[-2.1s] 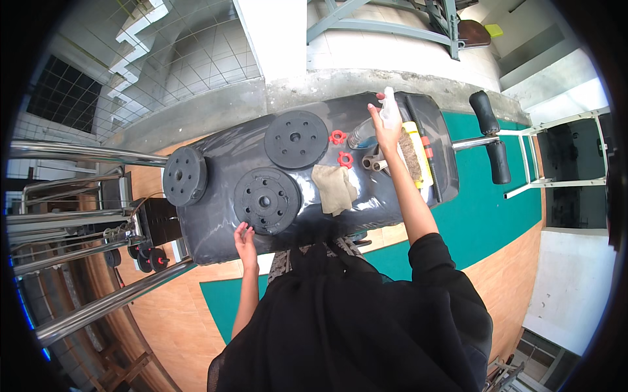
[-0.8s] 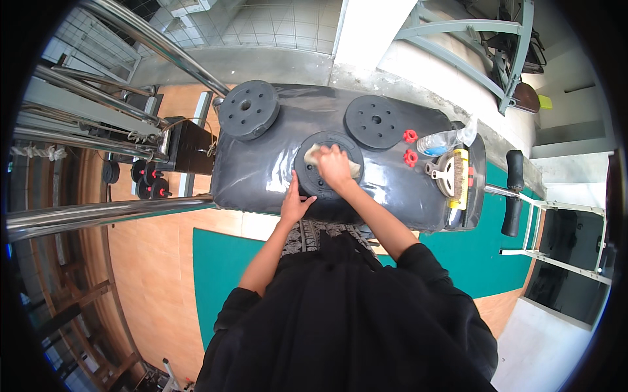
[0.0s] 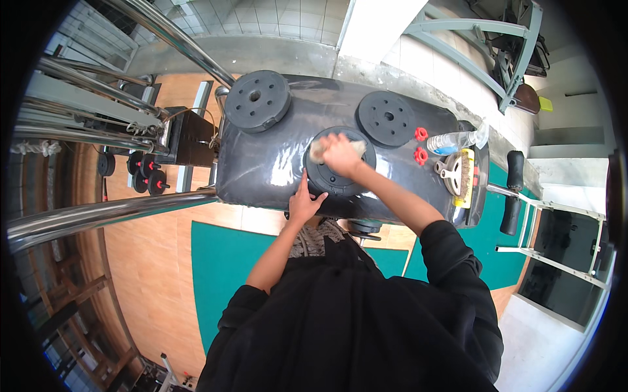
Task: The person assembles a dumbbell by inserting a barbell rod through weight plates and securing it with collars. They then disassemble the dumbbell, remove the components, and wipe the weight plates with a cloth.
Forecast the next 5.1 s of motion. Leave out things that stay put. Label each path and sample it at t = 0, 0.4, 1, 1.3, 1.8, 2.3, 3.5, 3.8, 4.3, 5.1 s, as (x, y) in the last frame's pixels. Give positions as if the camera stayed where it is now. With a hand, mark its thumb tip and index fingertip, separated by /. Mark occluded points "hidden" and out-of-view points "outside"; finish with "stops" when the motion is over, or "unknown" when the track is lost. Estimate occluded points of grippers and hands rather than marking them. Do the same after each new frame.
beige cleaning cloth: (326, 150) (342, 168) (335, 182) (361, 197) (357, 187) (354, 188) (360, 161) (355, 152) (350, 146) (367, 162)
left hand: (326, 195)/(301, 169) (325, 196)/(301, 170) (314, 199)/(291, 169) (310, 194)/(295, 165) (319, 189)/(309, 162) stops
right hand: (327, 157)/(324, 154) (322, 173)/(315, 161) (316, 189)/(308, 180) (363, 204)/(353, 194) (356, 195)/(352, 186) (353, 194)/(349, 180) (340, 158)/(336, 147) (355, 149)/(354, 137) (350, 145)/(349, 138) (366, 163)/(366, 158)

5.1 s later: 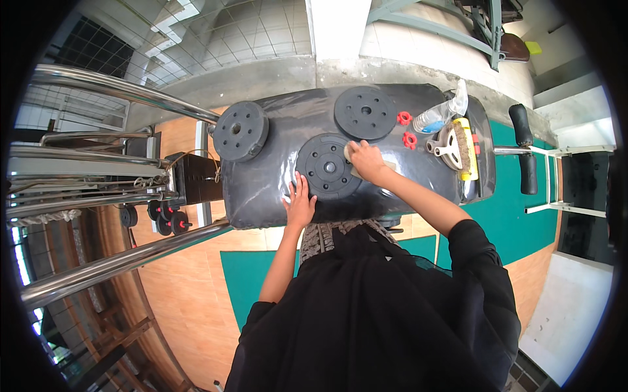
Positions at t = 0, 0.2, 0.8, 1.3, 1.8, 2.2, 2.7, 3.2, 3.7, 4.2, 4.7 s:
beige cleaning cloth: (356, 161) (338, 141) (344, 147) (382, 197) (351, 188) (350, 143) (329, 171) (338, 150) (359, 189) (346, 151) (362, 181)
right hand: (357, 162)/(356, 157) (341, 147)/(340, 142) (325, 143)/(323, 138) (370, 181)/(366, 173) (324, 196)/(315, 183) (330, 143)/(328, 134) (328, 168)/(328, 163) (313, 145)/(311, 135) (338, 200)/(327, 186) (321, 149)/(313, 134) (366, 191)/(360, 174)

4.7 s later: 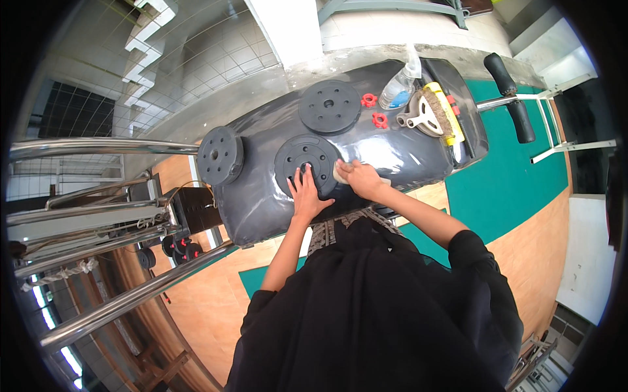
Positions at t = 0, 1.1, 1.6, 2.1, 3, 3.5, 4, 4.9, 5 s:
black round weight plate: (307, 168) (311, 157) (300, 167) (282, 166) (283, 174) (287, 189) (308, 200) (305, 178) (304, 177)
beige cleaning cloth: (344, 173) (325, 133) (295, 138) (287, 182) (317, 184) (322, 192) (349, 172) (366, 166) (369, 161)
left hand: (331, 200)/(306, 165) (324, 173)/(295, 163) (298, 162)/(279, 162) (263, 148)/(281, 151) (244, 180)/(260, 162) (249, 210)/(264, 186) (268, 217)/(287, 201) (286, 175)/(299, 174) (282, 173)/(296, 174)
right hand: (351, 181)/(340, 167) (326, 132)/(316, 119) (304, 144)/(291, 133) (296, 191)/(279, 181) (328, 193)/(311, 176) (333, 195)/(322, 174) (332, 155)/(317, 151) (364, 153)/(361, 140) (366, 148)/(371, 131)

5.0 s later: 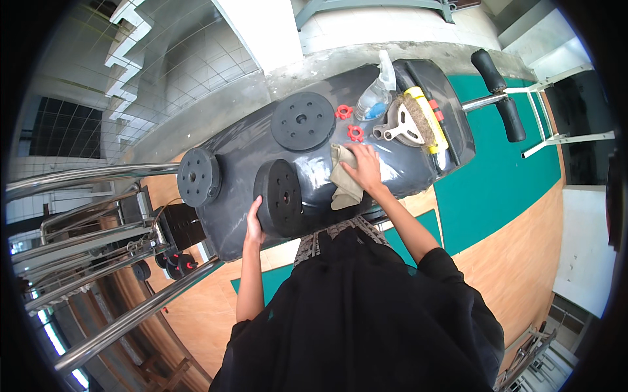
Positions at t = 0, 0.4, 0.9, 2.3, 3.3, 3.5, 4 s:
clear plastic spray bottle: (377, 94) (376, 95) (354, 116) (364, 205) (379, 111) (377, 90) (372, 98)
left hand: (258, 196)/(273, 193) (240, 191)/(254, 189) (230, 186)/(243, 182) (237, 187)/(250, 181) (245, 193)/(256, 187) (246, 192)/(257, 186) (243, 197)/(255, 190)
right hand: (343, 163)/(348, 145) (366, 75)/(386, 62) (322, 120)/(317, 114) (337, 206)/(336, 201) (378, 92)/(375, 77) (379, 71)/(379, 59) (366, 82)/(374, 68)

